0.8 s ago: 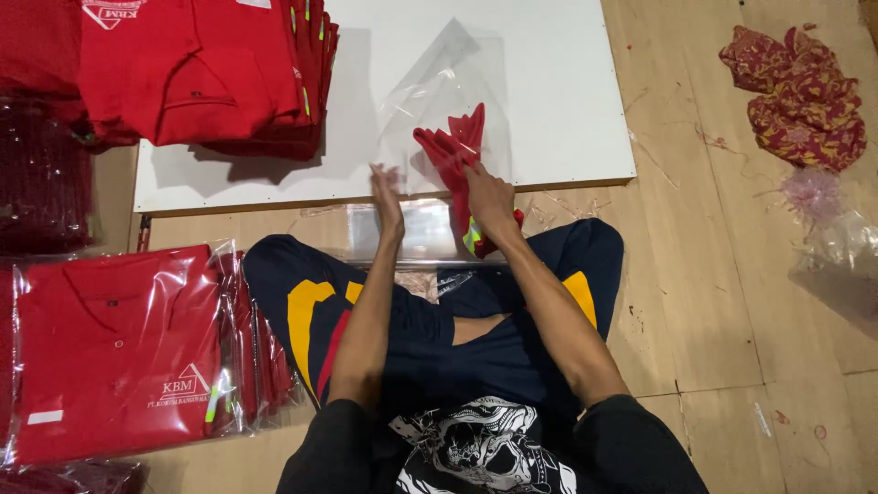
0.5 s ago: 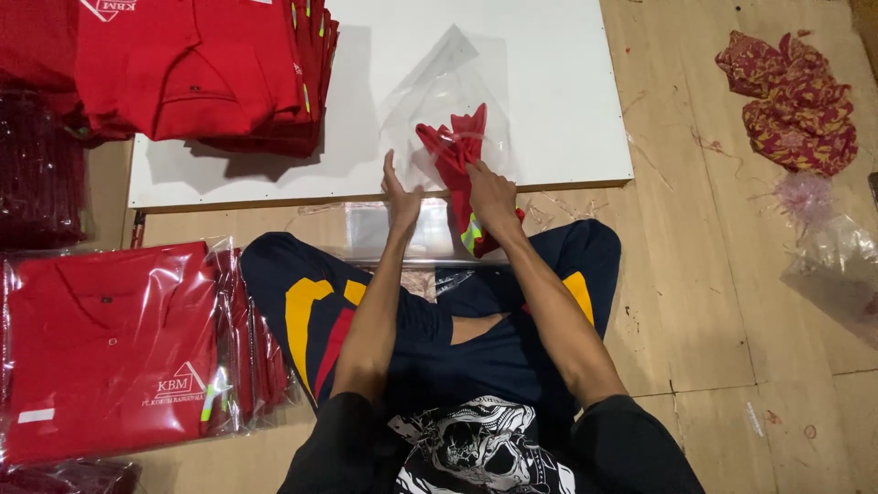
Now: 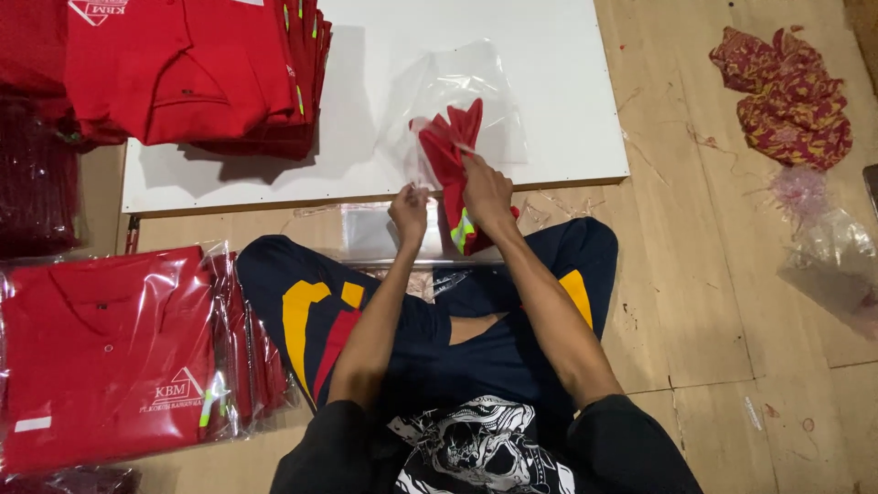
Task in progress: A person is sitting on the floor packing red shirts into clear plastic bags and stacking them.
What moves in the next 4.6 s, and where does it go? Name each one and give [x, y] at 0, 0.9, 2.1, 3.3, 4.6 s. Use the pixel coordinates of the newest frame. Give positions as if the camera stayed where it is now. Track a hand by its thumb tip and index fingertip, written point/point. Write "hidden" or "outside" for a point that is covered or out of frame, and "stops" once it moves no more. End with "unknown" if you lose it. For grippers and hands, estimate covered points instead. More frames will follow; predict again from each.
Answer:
folded red polo shirt: [460, 170] [459, 162] [448, 164] [444, 168] [450, 146]
clear plastic bag: [450, 121] [447, 121] [424, 140] [429, 146] [434, 153]
left hand: [425, 193]/[416, 184] [487, 188]/[502, 172] [399, 165]/[382, 149] [438, 201]/[418, 183] [398, 175]/[390, 163]
right hand: [474, 180]/[459, 162] [473, 193]/[462, 167] [446, 168]/[452, 158] [446, 170]/[445, 155] [452, 158]/[456, 131]

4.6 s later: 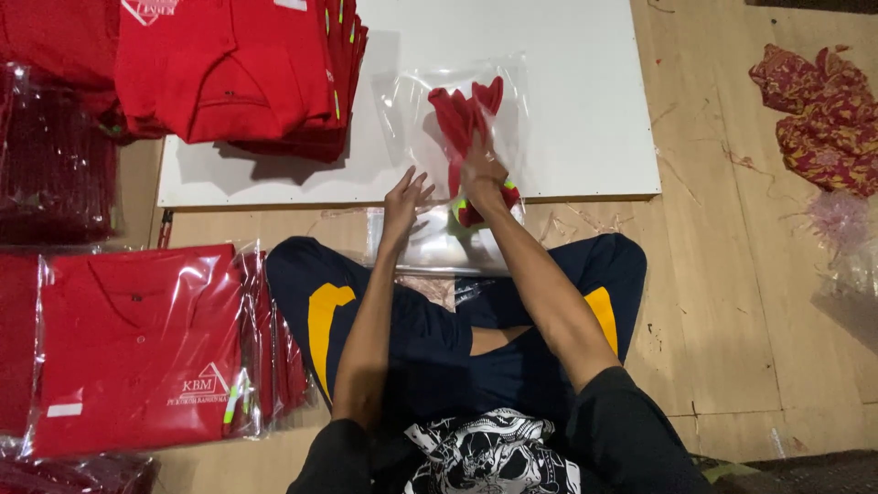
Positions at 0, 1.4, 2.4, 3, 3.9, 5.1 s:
folded red polo shirt: [471, 151] [459, 164] [454, 170] [460, 174] [462, 172] [445, 130]
left hand: [418, 178]/[410, 166] [413, 198]/[391, 173] [415, 204]/[393, 177] [419, 207]/[394, 180] [414, 197]/[392, 175] [406, 199]/[382, 178]
right hand: [472, 163]/[477, 136] [459, 165]/[478, 149] [479, 144]/[492, 124] [487, 137]/[508, 120] [472, 219]/[471, 229] [448, 176]/[474, 173]

